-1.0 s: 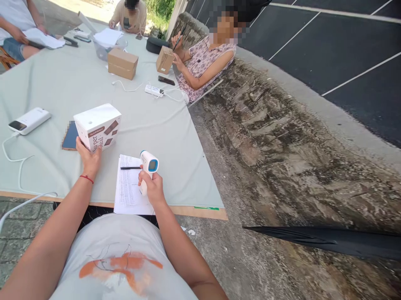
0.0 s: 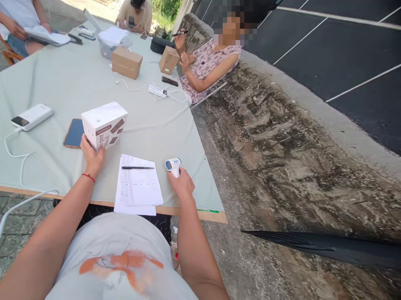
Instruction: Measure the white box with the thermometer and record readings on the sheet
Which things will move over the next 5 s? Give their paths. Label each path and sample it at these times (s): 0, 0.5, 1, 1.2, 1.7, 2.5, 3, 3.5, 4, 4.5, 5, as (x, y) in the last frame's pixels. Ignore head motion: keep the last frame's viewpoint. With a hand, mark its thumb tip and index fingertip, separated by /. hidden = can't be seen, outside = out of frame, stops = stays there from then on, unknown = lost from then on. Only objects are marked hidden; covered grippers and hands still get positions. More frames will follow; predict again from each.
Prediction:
black pen: (138, 167) (138, 167) (138, 167) (138, 167) (140, 166) (178, 173) (156, 172) stops
left hand: (105, 148)/(87, 133) (105, 148)/(87, 133) (105, 148)/(85, 133) (105, 149)/(86, 133) (109, 150)/(92, 134) (122, 164)/(126, 157) (123, 166)/(125, 162) stops
right hand: (170, 173)/(175, 169) (169, 172)/(176, 169) (168, 171)/(166, 165) (154, 174)/(151, 166) (149, 174)/(146, 172) (154, 166)/(155, 166) (142, 163)/(139, 165) (140, 165)/(139, 164) stops

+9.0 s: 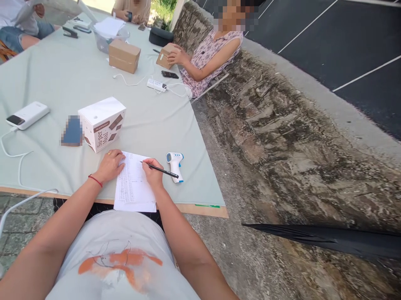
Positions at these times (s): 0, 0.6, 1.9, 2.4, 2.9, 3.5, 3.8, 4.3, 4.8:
white Super Meal box: (102, 123) (102, 123) (102, 123) (102, 123) (102, 123) (102, 123) (102, 123) (102, 123) (112, 130)
black pen: (160, 169) (149, 163) (145, 163) (145, 163) (145, 162) (146, 163) (151, 165) (145, 172) (135, 169)
left hand: (122, 164)/(125, 160) (124, 166)/(127, 160) (125, 166)/(128, 161) (125, 166)/(127, 161) (125, 166)/(128, 161) (125, 166)/(127, 161) (124, 166)/(127, 161) (117, 155)/(119, 149) unknown
right hand: (142, 163)/(142, 163) (136, 160)/(135, 159) (134, 161)/(133, 162) (135, 161)/(134, 162) (135, 161)/(134, 162) (136, 161)/(135, 162) (139, 157)/(137, 157) (149, 163)/(144, 154) (146, 164)/(141, 159)

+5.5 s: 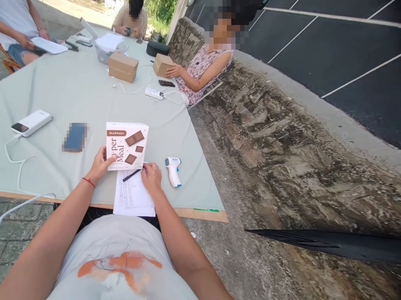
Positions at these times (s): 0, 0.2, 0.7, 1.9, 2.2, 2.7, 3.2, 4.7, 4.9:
white and blue infrared thermometer: (173, 169) (173, 169) (173, 167) (129, 171) (129, 171) (135, 171) stops
black pen: (133, 174) (144, 167) stops
right hand: (145, 170)/(141, 165) (156, 168)/(157, 159) (169, 172)/(178, 167) (125, 176)/(126, 181) (126, 175)/(126, 180) (131, 175)/(132, 181) (131, 176)/(131, 177) (130, 178)/(130, 182) (130, 178)/(130, 181)

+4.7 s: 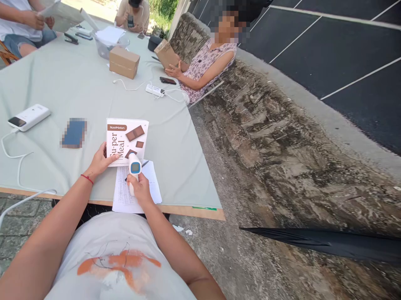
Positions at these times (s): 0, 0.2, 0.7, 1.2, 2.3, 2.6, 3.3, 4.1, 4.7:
white Super Meal box: (127, 142) (127, 142) (127, 141) (126, 140) (117, 134) (106, 128) stops
white and blue infrared thermometer: (134, 169) (135, 169) (132, 170) (131, 170) (145, 168) (151, 167) (170, 166) (171, 170) (171, 170)
black pen: (144, 164) (144, 164) (144, 164) (144, 164) (144, 164) (144, 164) (144, 164) (135, 167) (149, 160)
left hand: (120, 155)/(115, 143) (120, 155)/(115, 143) (124, 159)/(116, 143) (125, 158)/(116, 143) (116, 151)/(103, 137) (108, 147)/(88, 132) (106, 146)/(87, 132) (119, 159)/(121, 154) (125, 169)/(127, 165)
right hand: (129, 175)/(129, 179) (129, 175)/(129, 178) (127, 176)/(128, 178) (126, 176)/(128, 176) (137, 172)/(135, 175) (141, 175)/(140, 180) (166, 171)/(173, 166) (148, 169)/(145, 170) (136, 160)/(137, 161)

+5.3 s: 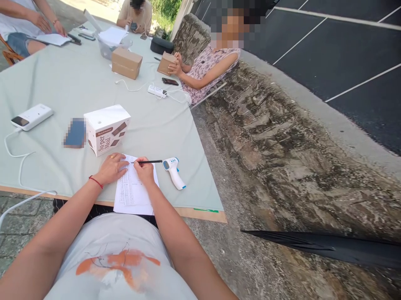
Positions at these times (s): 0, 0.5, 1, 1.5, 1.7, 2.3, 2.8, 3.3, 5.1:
white Super Meal box: (107, 129) (107, 129) (107, 129) (107, 129) (107, 129) (107, 129) (107, 129) (106, 128) (128, 143)
black pen: (147, 162) (147, 162) (147, 162) (150, 162) (148, 162) (149, 162) (150, 161) (146, 171) (144, 176)
left hand: (126, 169)/(129, 166) (125, 169)/(129, 165) (126, 169)/(129, 165) (126, 169)/(129, 165) (126, 169)/(129, 165) (126, 169)/(128, 165) (126, 169)/(128, 165) (115, 154)/(103, 142) (118, 152)/(113, 145)
right hand: (135, 162)/(136, 163) (135, 162)/(136, 164) (136, 162)/(136, 163) (137, 162)/(137, 163) (136, 162)/(137, 164) (138, 162)/(138, 163) (138, 161)/(139, 162) (153, 169)/(147, 158) unknown

